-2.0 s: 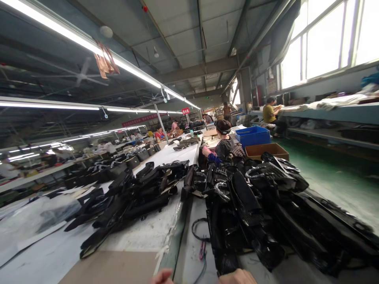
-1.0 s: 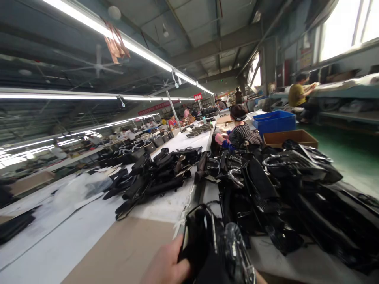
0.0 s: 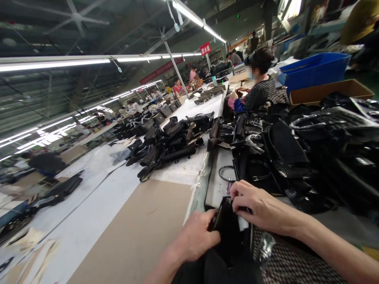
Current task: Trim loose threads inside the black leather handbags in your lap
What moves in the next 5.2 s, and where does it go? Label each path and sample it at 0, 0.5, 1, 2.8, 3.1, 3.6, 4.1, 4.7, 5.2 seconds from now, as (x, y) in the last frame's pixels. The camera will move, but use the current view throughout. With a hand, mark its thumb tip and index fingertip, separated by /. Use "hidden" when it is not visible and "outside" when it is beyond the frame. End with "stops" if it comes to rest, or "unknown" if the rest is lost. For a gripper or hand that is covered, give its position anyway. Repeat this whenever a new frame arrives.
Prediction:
black leather handbag: (232, 246) (217, 244) (218, 253) (219, 250) (219, 250) (231, 259) (240, 268) (245, 269) (248, 271)
left hand: (219, 236)/(222, 233) (208, 250)/(207, 234) (203, 245)/(206, 245) (207, 225)/(209, 234) (206, 220)/(205, 233) (218, 227)/(234, 225) (247, 235)/(240, 230) (243, 224)/(245, 230) (247, 221)/(246, 224)
right hand: (238, 212)/(238, 217) (217, 205)/(221, 210) (213, 205)/(215, 210) (220, 217)/(226, 219) unknown

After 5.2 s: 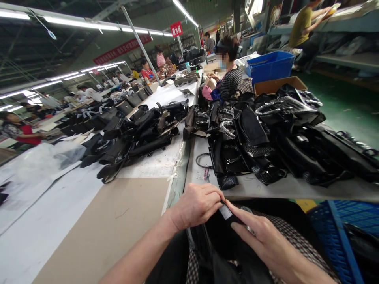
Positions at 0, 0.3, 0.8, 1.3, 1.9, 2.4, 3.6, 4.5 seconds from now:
black leather handbag: (224, 251) (225, 258) (224, 258) (217, 243) (216, 236) (216, 233) (216, 237) (218, 238)
left hand: (223, 204)/(221, 207) (227, 205)/(223, 203) (225, 205)/(222, 203) (221, 205)/(218, 206) (210, 202)/(212, 207) (212, 198)/(218, 199) (206, 203)/(206, 189) (202, 204)/(207, 208)
right hand: (236, 225)/(222, 202) (235, 230)/(230, 214) (236, 221)/(239, 233) (225, 208)/(217, 209) (228, 208)/(216, 201) (232, 206)/(216, 192) (215, 196)/(215, 205) (217, 198)/(216, 206)

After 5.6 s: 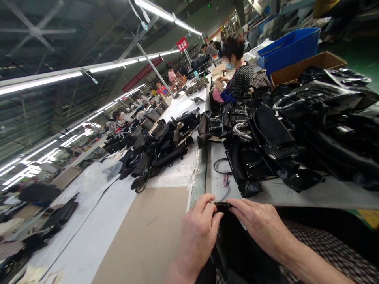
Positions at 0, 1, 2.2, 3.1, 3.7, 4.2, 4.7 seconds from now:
black leather handbag: (240, 252) (240, 252) (235, 252) (227, 249) (225, 246) (222, 264) (230, 268)
left hand: (217, 213)/(219, 215) (222, 210)/(227, 213) (216, 206)/(218, 213) (206, 214)/(208, 213) (207, 214)/(208, 216) (209, 223)/(206, 217) (205, 254)/(210, 270)
right hand: (235, 209)/(227, 204) (237, 209)/(228, 201) (221, 208)/(220, 211) (220, 208)/(214, 211) (219, 206)/(216, 212) (209, 211)/(210, 219) (212, 213)/(213, 220)

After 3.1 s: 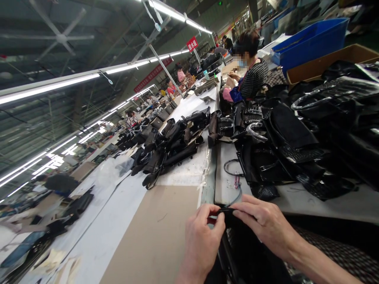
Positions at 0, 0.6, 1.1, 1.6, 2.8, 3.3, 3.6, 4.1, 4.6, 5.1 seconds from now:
black leather handbag: (244, 254) (242, 251) (239, 270) (247, 274) (253, 255) (250, 257) (253, 261) (276, 283) (272, 276) outside
left hand: (221, 215)/(223, 214) (222, 216)/(223, 218) (225, 225)/(220, 218) (219, 256)/(224, 274) (231, 215)/(233, 222) (243, 216)/(246, 213) (250, 214)/(256, 221) (257, 204)/(256, 211) (251, 204)/(250, 203) (227, 236)/(224, 255)
right hand: (235, 210)/(229, 213) (235, 208)/(231, 214) (224, 213)/(225, 221) (227, 215)/(228, 222) (258, 221)/(249, 210) (258, 217)/(259, 228) (258, 216)/(262, 232) (271, 233)/(288, 245) (282, 248)/(309, 279) (269, 257)/(290, 282)

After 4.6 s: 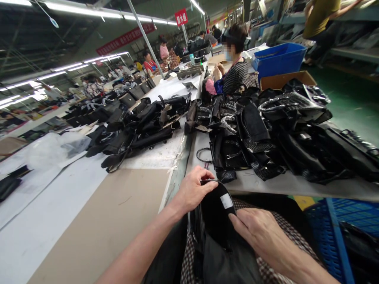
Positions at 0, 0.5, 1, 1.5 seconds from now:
black leather handbag: (220, 237) (209, 246) (217, 245) (212, 248)
left hand: (214, 183)/(213, 183) (190, 211)/(184, 227) (198, 230)/(194, 241) (192, 206)/(190, 226)
right hand: (231, 215)/(245, 234) (221, 222)/(232, 238) (213, 198)/(209, 198) (211, 200)/(212, 204)

